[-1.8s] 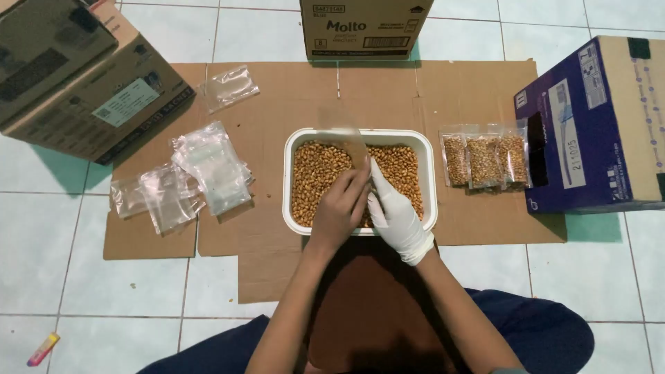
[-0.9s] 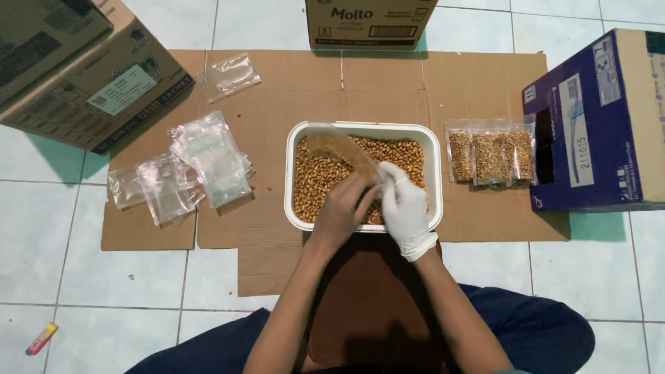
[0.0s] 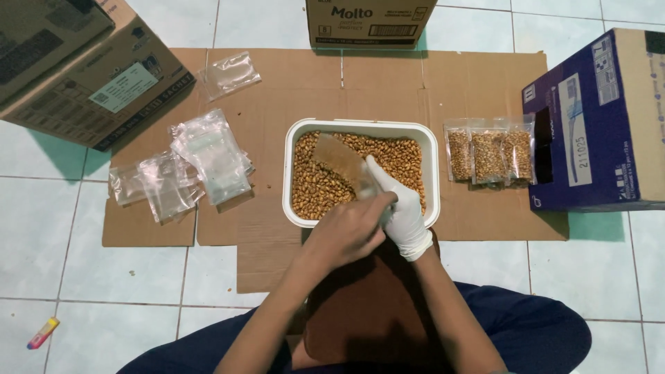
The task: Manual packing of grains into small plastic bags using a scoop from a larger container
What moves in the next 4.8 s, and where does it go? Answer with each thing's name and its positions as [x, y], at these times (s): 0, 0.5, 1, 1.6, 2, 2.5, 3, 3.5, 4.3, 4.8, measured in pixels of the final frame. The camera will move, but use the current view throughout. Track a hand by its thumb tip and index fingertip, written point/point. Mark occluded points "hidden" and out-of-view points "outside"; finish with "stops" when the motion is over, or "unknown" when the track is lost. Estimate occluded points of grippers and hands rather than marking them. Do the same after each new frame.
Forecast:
clear plastic bag: [346, 163] [353, 188] [366, 157] [370, 157] [367, 164] [372, 160] [370, 155] [350, 167] [356, 180] [344, 187]
brown cushion: [374, 306] [374, 306] [379, 302] [376, 344] [416, 370] [386, 327] [355, 302] stops
left hand: [375, 229]/[393, 198] [352, 196]/[379, 146] outside/[383, 312] [317, 363]/[347, 338] [372, 363]/[397, 338] [331, 349]/[349, 330] [282, 360]/[322, 308] [332, 283]/[342, 253] [383, 208]/[379, 167] [379, 210]/[383, 180]
right hand: [372, 193]/[370, 165] [388, 190]/[378, 171] [398, 172]/[389, 151] [397, 171]/[391, 150] [391, 177]/[386, 153] [399, 172]/[393, 153] [397, 172]/[394, 151] [377, 177]/[379, 163] [408, 207]/[398, 196] [377, 209]/[358, 192]

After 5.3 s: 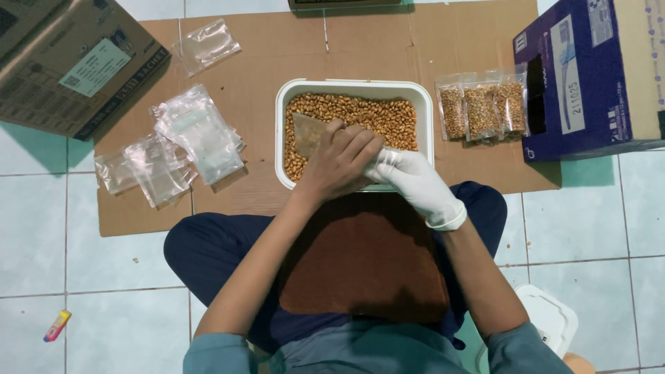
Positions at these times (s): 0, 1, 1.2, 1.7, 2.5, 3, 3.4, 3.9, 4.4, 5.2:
clear plastic bag: [338, 145] [337, 129] [341, 134] [342, 145] [348, 152] stops
left hand: [380, 167]/[380, 141] [373, 166]/[372, 101] [370, 172]/[362, 105] [371, 192]/[366, 120] [376, 198]/[369, 132] [373, 186]/[361, 131] [373, 187]/[355, 120] [372, 185]/[356, 126] [371, 188]/[355, 130] [376, 184]/[355, 126]
right hand: [373, 167]/[360, 159] [375, 161]/[370, 142] [374, 163]/[368, 149] [375, 159]/[366, 153] [388, 145]/[381, 137] [381, 151]/[387, 143] [377, 150]/[375, 144] [379, 154]/[372, 147] [375, 158]/[365, 156] [368, 152]/[362, 141]

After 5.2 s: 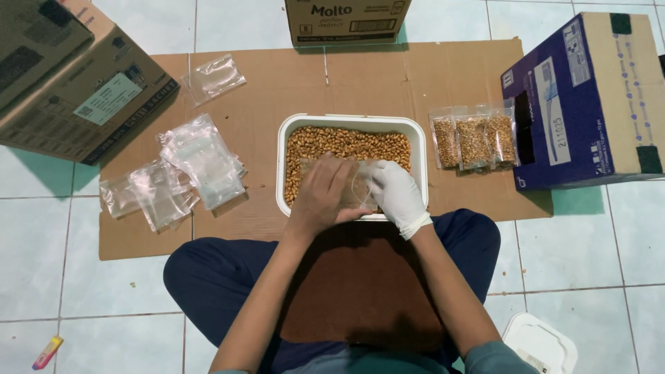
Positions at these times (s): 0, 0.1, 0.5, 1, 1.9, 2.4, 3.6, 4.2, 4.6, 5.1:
right hand: [365, 182]/[360, 171] [362, 180]/[357, 169] [363, 184]/[361, 176] [381, 167]/[374, 161] [377, 197]/[366, 176] [376, 173]/[370, 165] [356, 187]/[355, 178] [362, 183]/[360, 175] [371, 178]/[364, 169] [397, 169]/[397, 157]

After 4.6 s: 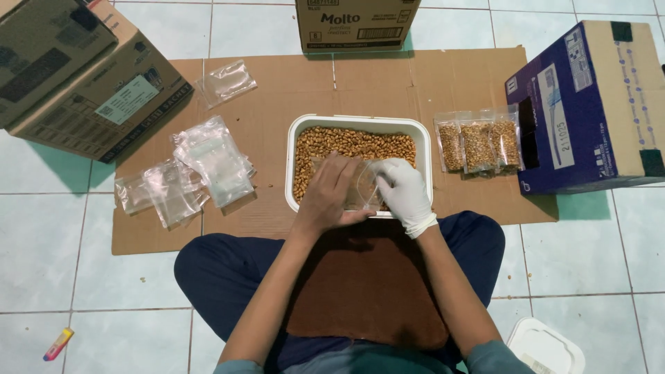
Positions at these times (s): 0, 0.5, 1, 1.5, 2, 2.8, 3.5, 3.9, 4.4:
right hand: [377, 177]/[371, 169] [402, 166]/[402, 154] [383, 179]/[377, 171] [383, 181]/[378, 170] [394, 164]/[385, 154] [378, 187]/[372, 182] [376, 185]/[370, 176] [373, 189]/[371, 176] [373, 192]/[372, 185]

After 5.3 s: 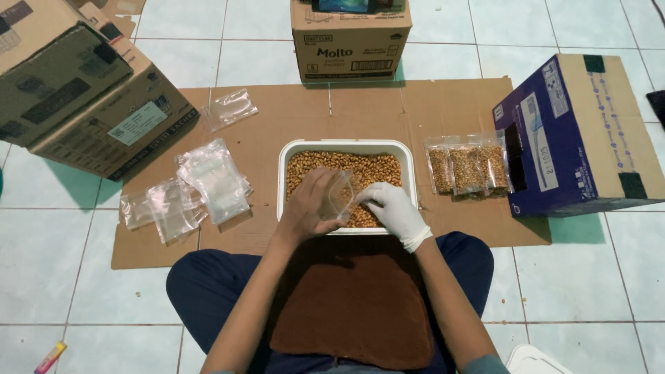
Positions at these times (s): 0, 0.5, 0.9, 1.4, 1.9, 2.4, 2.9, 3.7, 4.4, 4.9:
right hand: [365, 204]/[356, 202] [368, 201]/[358, 197] [369, 203]/[358, 196] [369, 192]/[362, 182] [370, 188]/[371, 174] [356, 196]/[350, 184] [354, 197]/[347, 185] [352, 203]/[351, 192] [358, 203]/[350, 198] [360, 199]/[353, 194]

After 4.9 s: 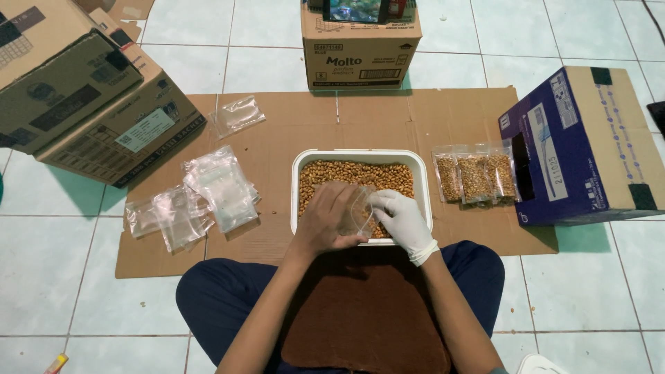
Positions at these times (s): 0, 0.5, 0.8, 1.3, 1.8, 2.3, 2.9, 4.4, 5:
right hand: [373, 208]/[366, 203] [395, 190]/[395, 184] [383, 204]/[379, 201] [379, 208]/[373, 206] [380, 214]/[372, 211] [387, 195]/[386, 188] [365, 215]/[364, 209] [387, 197]/[386, 189] [381, 217]/[368, 198]

